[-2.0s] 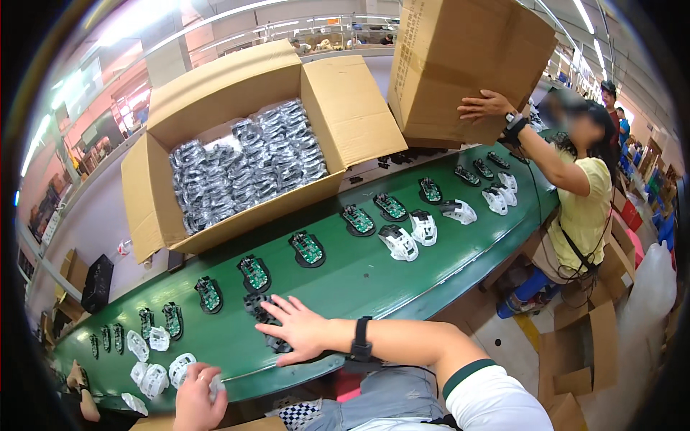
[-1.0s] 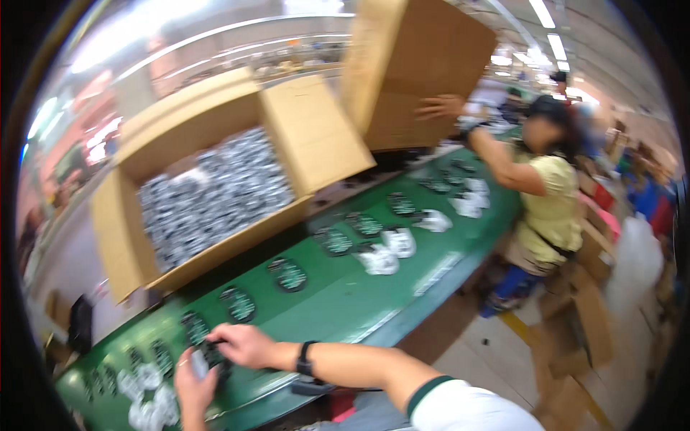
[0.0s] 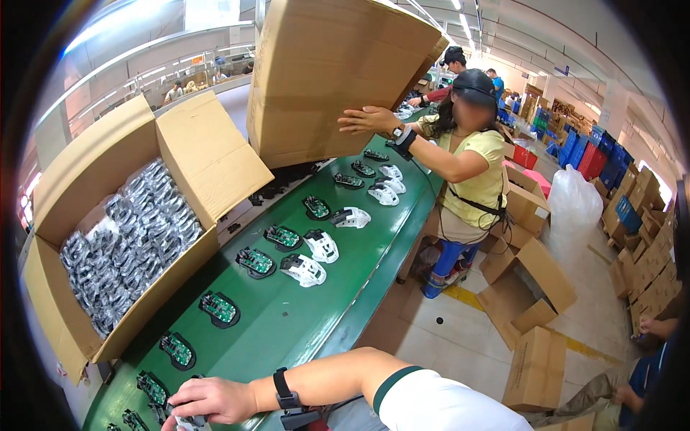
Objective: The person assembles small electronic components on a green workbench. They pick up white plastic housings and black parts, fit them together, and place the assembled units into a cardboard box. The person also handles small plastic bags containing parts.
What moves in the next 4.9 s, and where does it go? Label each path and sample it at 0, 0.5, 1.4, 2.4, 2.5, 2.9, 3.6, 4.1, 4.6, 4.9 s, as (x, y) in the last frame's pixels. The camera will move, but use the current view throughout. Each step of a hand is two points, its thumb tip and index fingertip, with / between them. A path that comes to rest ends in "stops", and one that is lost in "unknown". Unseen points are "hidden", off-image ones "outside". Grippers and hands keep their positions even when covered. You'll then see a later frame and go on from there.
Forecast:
white mouse housing: (192, 423) (190, 424) (186, 426) outside outside (191, 402) (250, 325) stops
black plastic button part: hidden hidden (194, 410) (198, 421) outside (188, 379) (235, 313) stops
black plastic button part: hidden hidden hidden (185, 400) (185, 400) (185, 400) (185, 400) (186, 394) (186, 387) (187, 383)
left hand: (180, 427)/(175, 413) (188, 422)/(161, 409) (217, 427)/(175, 408) outside/(187, 423) outside/(192, 430) (181, 427)/(172, 420) outside outside outside outside
right hand: (207, 424)/(179, 413) outside/(174, 408) (220, 421)/(182, 399) outside/(189, 416) outside/(199, 428) (198, 372)/(195, 371) (210, 392)/(197, 379) (197, 416)/(182, 407) (210, 405)/(204, 393) (198, 403)/(180, 369)

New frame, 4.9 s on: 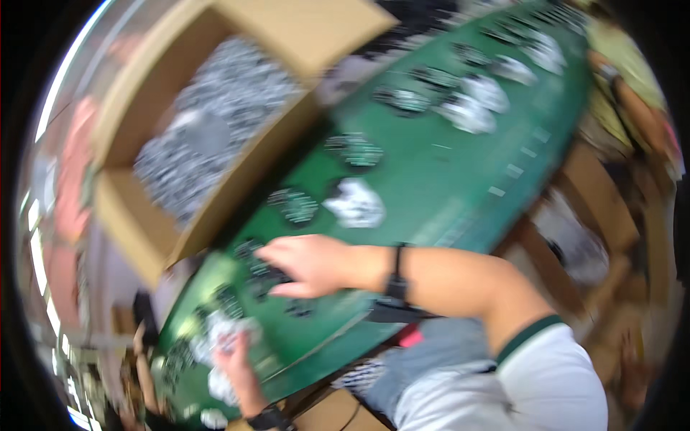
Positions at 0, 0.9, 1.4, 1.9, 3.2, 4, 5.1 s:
white mouse housing: (232, 334) (263, 323) (262, 325) (266, 338) (357, 192) stops
white mouse housing: (211, 341) (211, 341) (211, 341) (211, 341) (237, 322) (243, 328) (266, 309)
black plastic button part: (270, 275) (273, 301) (280, 300) (270, 328) (334, 181) stops
black plastic button part: hidden (280, 265) (280, 265) (280, 265) (297, 269) hidden hidden
left hand: (239, 337)/(229, 327) (286, 329)/(252, 306) (283, 338)/(241, 306) (278, 335)/(265, 326) (252, 331)/(226, 320) (249, 333)/(220, 314) (275, 316)/(254, 301)
right hand: (281, 297)/(264, 257) (287, 316)/(274, 284) (285, 331)/(272, 300) (292, 332)/(262, 310) (302, 287)/(290, 266) (319, 249)/(313, 236) (303, 255)/(303, 239)

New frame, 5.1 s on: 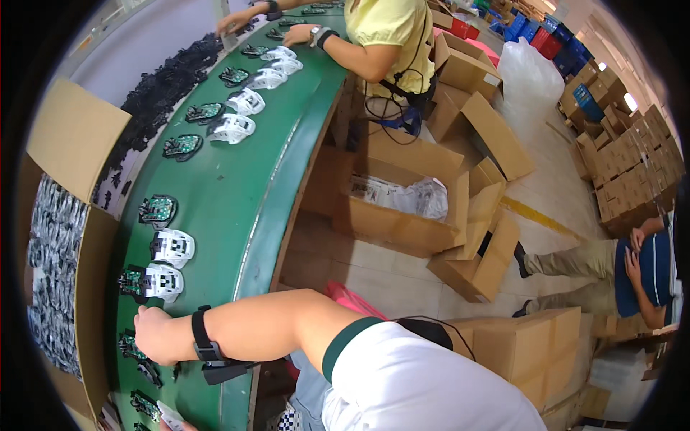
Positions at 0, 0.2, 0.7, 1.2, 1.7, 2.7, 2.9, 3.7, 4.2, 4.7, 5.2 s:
white mouse housing: (170, 416) (170, 417) (183, 413) outside outside outside outside outside (154, 298) (127, 359) (127, 359)
black plastic button part: hidden hidden hidden (129, 413) outside outside (169, 429) outside (136, 290) (112, 349) (112, 349)
black plastic button part: (150, 372) (150, 372) (150, 372) (150, 372) (150, 372) (150, 372) (150, 372) (150, 372) (150, 372) (156, 332) hidden
left hand: (182, 417)/(160, 413) (182, 420)/(161, 413) (193, 421)/(178, 413) (188, 418)/(170, 407) (183, 420)/(168, 410) (197, 426)/(184, 423) (195, 430)/(187, 427) outside outside outside outside
right hand: (167, 356)/(159, 341) (161, 353)/(155, 330) (139, 340)/(141, 329) (165, 394)/(126, 380) (175, 409)/(150, 404) (204, 430)/(167, 414) outside/(179, 420) (166, 412)/(163, 409) (155, 248)/(162, 243) (204, 365)/(168, 343) (176, 377)/(170, 393)

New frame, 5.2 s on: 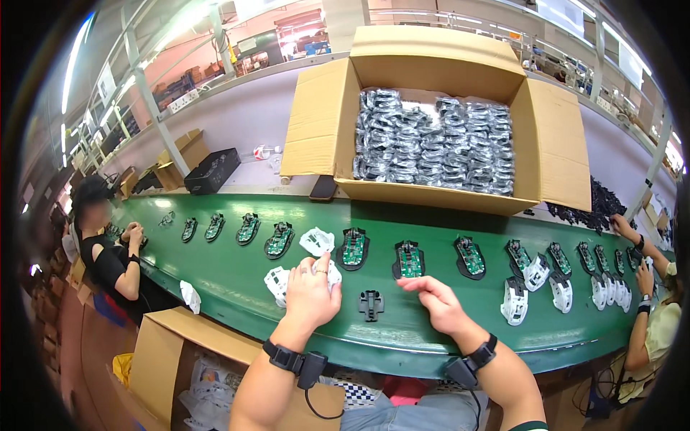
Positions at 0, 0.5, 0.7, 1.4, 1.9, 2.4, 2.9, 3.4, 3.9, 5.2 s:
white mouse housing: (332, 277) (322, 275) (326, 287) (312, 267) (329, 274) (345, 280) (385, 297) (400, 318) (394, 309) (494, 302)
white mouse housing: (317, 241) (317, 241) (317, 241) (317, 241) (317, 241) (317, 241) (317, 241) (317, 241) (317, 241) (350, 267)
black plastic button part: hidden hidden hidden (441, 288) (431, 302) (418, 317) (406, 298) (420, 313) (404, 310) (492, 285)
black plastic button part: (371, 305) (371, 305) (371, 305) (371, 305) (371, 305) (371, 305) hidden hidden hidden (407, 304)
left hand: (334, 287)/(323, 255) (330, 268)/(305, 258) (330, 269)/(307, 270) (332, 264)/(305, 257) (337, 256)/(314, 254) (350, 293)/(339, 272) (392, 306)/(383, 285) (415, 334)/(404, 297) (392, 312)/(390, 303) (358, 285)/(347, 259)
right hand: (421, 299)/(405, 292) (448, 291)/(436, 281) (454, 284)/(445, 271) (433, 290)/(437, 284) (410, 339)/(394, 313) (417, 334)/(410, 303) (401, 319)/(410, 279) (400, 330)/(399, 306) (409, 316)/(404, 302) (417, 302)/(412, 287)

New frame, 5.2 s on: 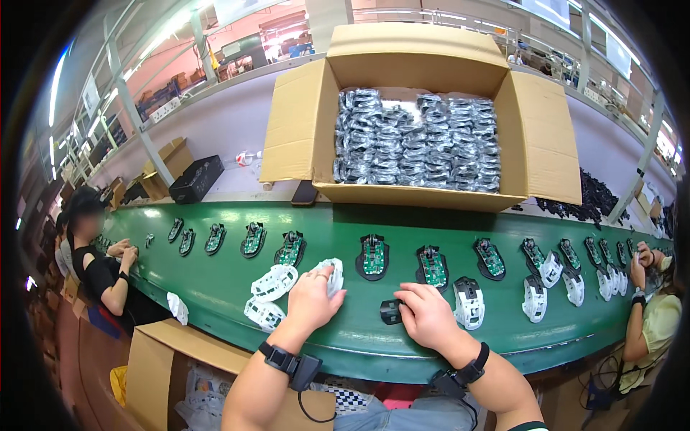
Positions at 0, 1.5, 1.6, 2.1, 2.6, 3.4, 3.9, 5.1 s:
white mouse housing: (330, 276) (376, 318) (377, 317) (363, 320) (361, 316) (467, 304) stops
white mouse housing: (275, 282) (275, 282) (275, 282) (275, 282) (275, 282) (275, 282) (275, 282) (304, 289)
black plastic button part: (391, 311) (397, 315) (398, 314) (380, 319) (376, 316) (456, 290) stops
left hand: (341, 293)/(329, 267) (391, 332)/(384, 306) (392, 331)/(383, 306) (373, 319)/(371, 310) (371, 311)/(364, 303) (337, 298)/(323, 272) (216, 336)/(180, 330) (317, 319)/(317, 299)
right hand: (402, 309)/(397, 294) (382, 332)/(386, 301) (382, 332)/(387, 305) (388, 327)/(385, 306) (389, 315)/(388, 308) (384, 334)/(381, 328) (387, 332)/(383, 327) (386, 325)/(383, 318)

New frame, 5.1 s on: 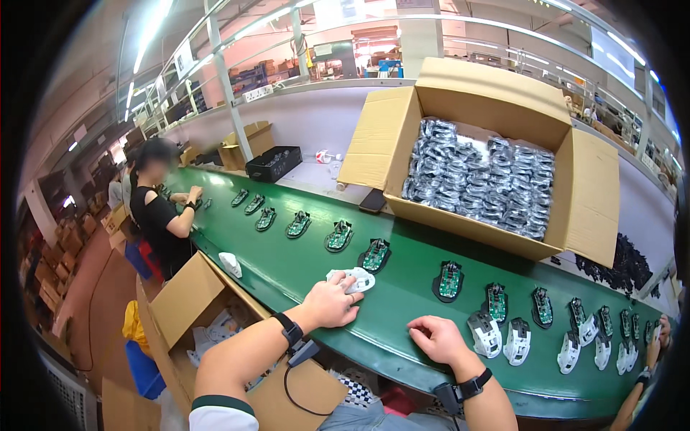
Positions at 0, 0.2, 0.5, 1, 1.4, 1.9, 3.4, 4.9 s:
white mouse housing: (354, 280) (344, 278) (270, 260) (253, 251) (226, 262) hidden hidden hidden
left hand: (354, 312)/(359, 295) (340, 308)/(346, 292) (275, 290)/(277, 277) (254, 259)/(249, 264) (228, 260)/(221, 259) (250, 227)/(253, 226) (375, 176)/(375, 154) outside
right hand: (412, 333)/(411, 328) (415, 334)/(414, 329) (414, 334)/(413, 330) (417, 330)/(416, 326) (418, 328)/(418, 326) (398, 333)/(398, 329) outside (443, 188)/(443, 182)

